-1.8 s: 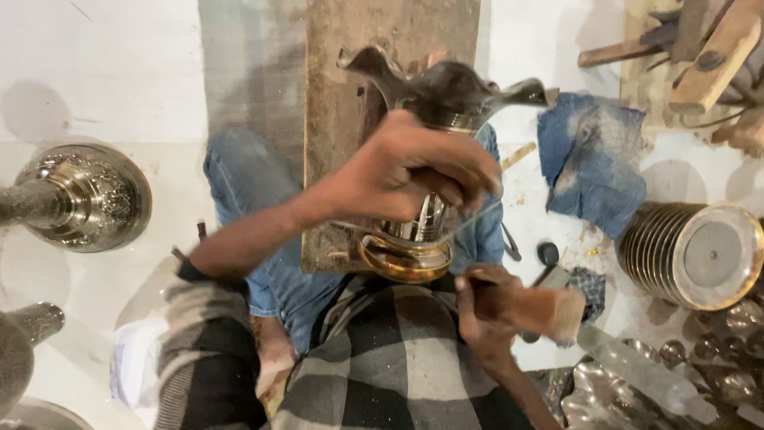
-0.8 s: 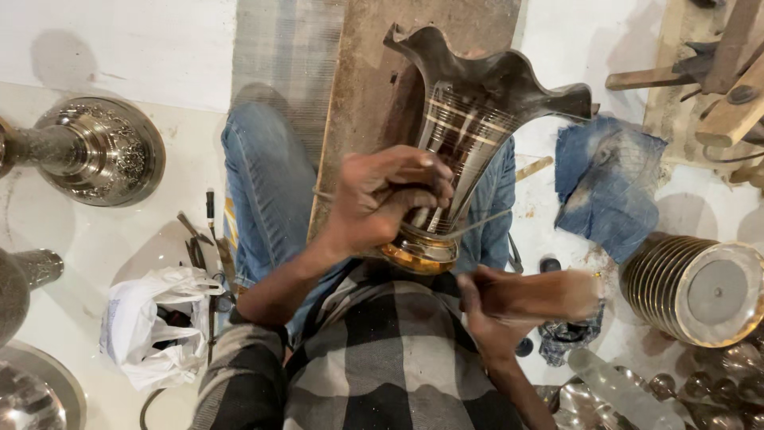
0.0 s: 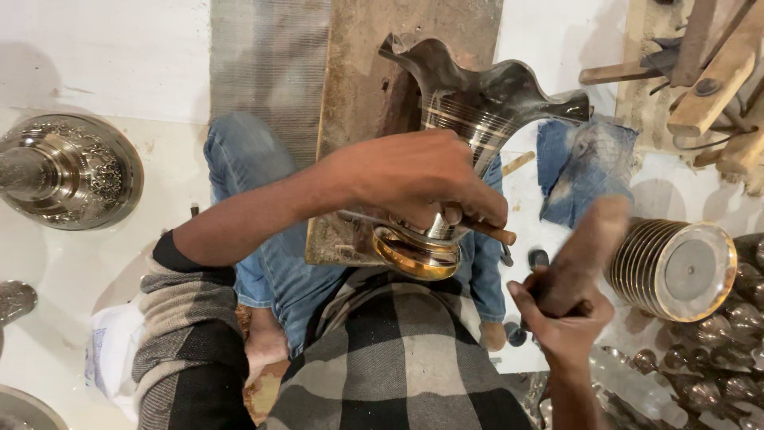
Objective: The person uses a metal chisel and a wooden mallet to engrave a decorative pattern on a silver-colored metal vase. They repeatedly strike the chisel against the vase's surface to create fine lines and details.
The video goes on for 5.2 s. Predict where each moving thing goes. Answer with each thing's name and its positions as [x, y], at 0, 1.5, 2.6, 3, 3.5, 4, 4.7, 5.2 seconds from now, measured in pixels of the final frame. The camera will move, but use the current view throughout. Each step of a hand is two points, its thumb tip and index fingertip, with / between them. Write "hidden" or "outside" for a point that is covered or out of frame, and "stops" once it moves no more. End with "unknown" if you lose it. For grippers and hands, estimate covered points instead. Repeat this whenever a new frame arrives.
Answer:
wooden mallet: [581, 257] [498, 125] [558, 98] [558, 194] [567, 269] [588, 342] [503, 246] [544, 262]
metal chisel: [480, 226] [423, 175] [453, 192] [468, 214] [480, 240] [465, 248] [476, 226] [463, 224]
left hand: [456, 209]/[492, 222] [417, 185]/[423, 158] [426, 199]/[465, 178] [429, 213]/[464, 207] [440, 217]/[506, 229] [431, 227]/[477, 247] [458, 202]/[502, 225] [431, 207]/[478, 221]
right hand: [520, 288]/[535, 281] [549, 211]/[552, 173] [565, 222]/[566, 191] [541, 256]/[557, 236] [526, 284]/[544, 273] [543, 292]/[554, 298] [484, 282]/[499, 278] [510, 273]/[520, 271]

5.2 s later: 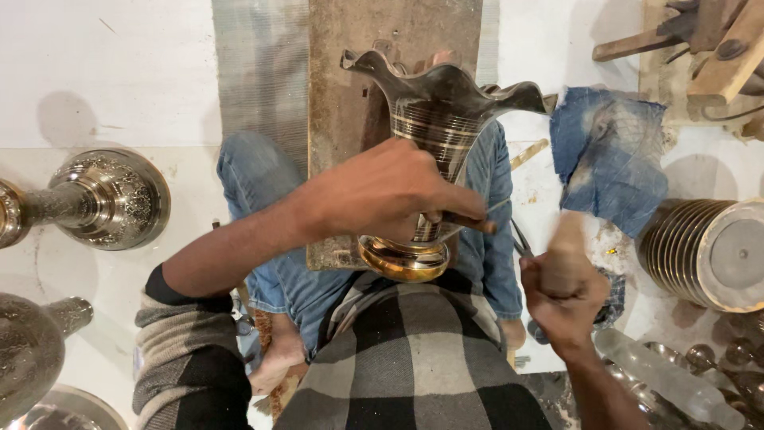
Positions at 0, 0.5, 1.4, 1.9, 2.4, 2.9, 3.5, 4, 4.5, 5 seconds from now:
wooden mallet: [565, 254] [503, 185] [359, 124] [429, 179] [471, 203] [498, 250] [516, 231] [524, 254] [544, 221] [479, 147]
metal chisel: [464, 221] [415, 200] [400, 194] hidden hidden hidden [453, 205] [462, 230] [446, 203] [402, 191]
left hand: [432, 207]/[480, 217] [407, 213]/[436, 176] [387, 189]/[393, 178] [398, 230]/[418, 188] [400, 231]/[425, 213] [403, 226]/[459, 226] [423, 211]/[472, 190] [422, 191]/[476, 218] [391, 202]/[447, 191] [386, 207]/[395, 165]
right hand: [528, 268]/[538, 265] [569, 239]/[576, 204] [525, 173]/[524, 140] [520, 212]/[527, 188] [526, 245]/[530, 221] [515, 274]/[525, 255] [482, 275]/[496, 260] [504, 288]/[536, 259] [547, 263]/[566, 229] [582, 216]/[527, 141]

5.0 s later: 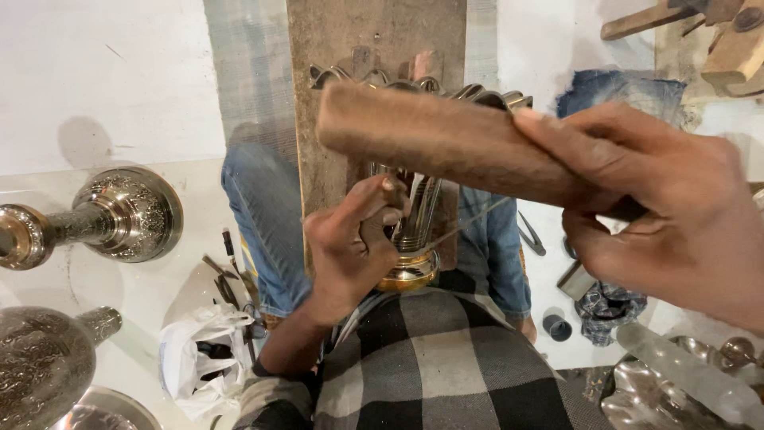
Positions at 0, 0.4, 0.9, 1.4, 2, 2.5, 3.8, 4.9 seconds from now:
wooden mallet: [472, 146] [455, 154] [401, 137] [470, 192] [512, 223] [520, 222] [520, 267] [500, 142]
metal chisel: [395, 195] [386, 197] [382, 205] hidden hidden [408, 200] [462, 235] [401, 186]
left hand: [381, 212]/[384, 170] [378, 197]/[379, 179] [372, 205]/[385, 197] [377, 224]/[402, 189] [379, 234]/[421, 200] [391, 200]/[427, 187] [421, 197]/[477, 219] [387, 209]/[406, 165]
right hand: [584, 212]/[520, 138] [563, 196]/[490, 125] [561, 194]/[484, 142] [573, 218]/[541, 152] [543, 253]/[549, 202] [500, 276]/[527, 221] [502, 277]/[533, 268] [613, 210]/[556, 123]

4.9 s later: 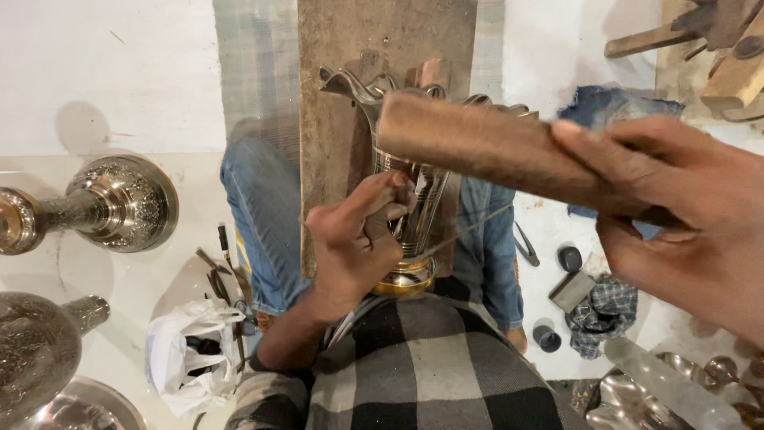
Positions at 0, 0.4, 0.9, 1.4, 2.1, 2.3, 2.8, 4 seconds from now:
wooden mallet: [501, 153] [477, 154] [480, 145] [471, 178] [479, 183] [536, 173] [564, 196] [484, 123]
metal chisel: [401, 191] [394, 198] [396, 198] [400, 195] [406, 189] [408, 188] [438, 200] [400, 180]
left hand: [386, 213]/[407, 170] [376, 202]/[373, 171] [375, 200]/[390, 179] [372, 217]/[402, 180] [387, 231]/[403, 175] [372, 211]/[406, 162] [386, 195]/[456, 184] [392, 179]/[397, 157]
right hand: [609, 226]/[559, 137] [600, 209]/[525, 142] [587, 214]/[528, 126] [575, 221]/[520, 152] [563, 234]/[544, 155] [550, 240]/[568, 159] [564, 255]/[595, 203] [613, 180]/[512, 87]

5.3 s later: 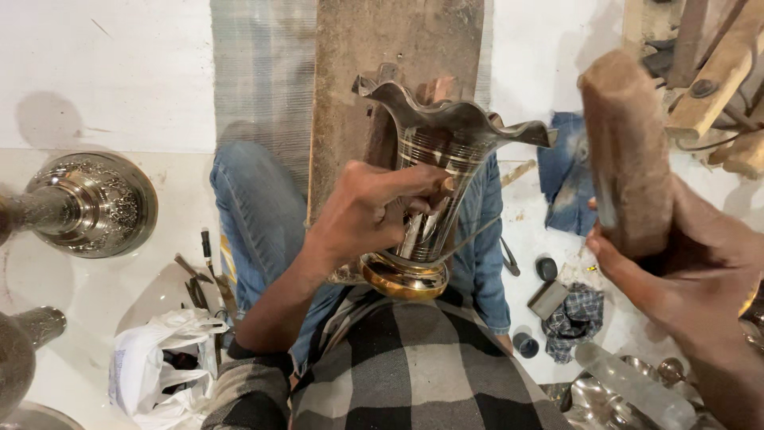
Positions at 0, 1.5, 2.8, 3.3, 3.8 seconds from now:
wooden mallet: [625, 161] [473, 156] [474, 229] [454, 152] [492, 226]
metal chisel: [433, 190] [408, 198] [387, 227] [384, 226] [416, 229]
left hand: [404, 199]/[443, 175] [390, 189]/[403, 175] [371, 229]/[386, 205] [366, 247]/[382, 214] [375, 252]/[411, 222]
right hand: [587, 246]/[602, 180] [589, 205]/[499, 130] [479, 271]/[504, 226] [548, 228]/[523, 182] [528, 273]/[529, 241]

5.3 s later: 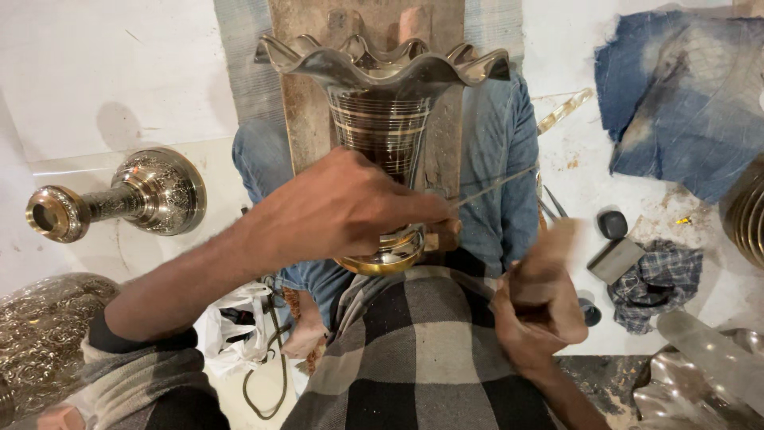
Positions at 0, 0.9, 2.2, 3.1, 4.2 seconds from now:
wooden mallet: [544, 263] [496, 210] [488, 236] [523, 227] [500, 229]
metal chisel: [437, 223] [393, 192] [441, 212] [429, 200] [366, 166]
left hand: [396, 200]/[447, 201] [367, 199]/[392, 169] [402, 191]/[453, 192] [380, 193]/[436, 181] [370, 177]/[365, 145]
right hand: [505, 282]/[522, 266] [507, 260]/[527, 213] [480, 274]/[508, 235] [521, 261]/[539, 238] [465, 234]/[482, 211]

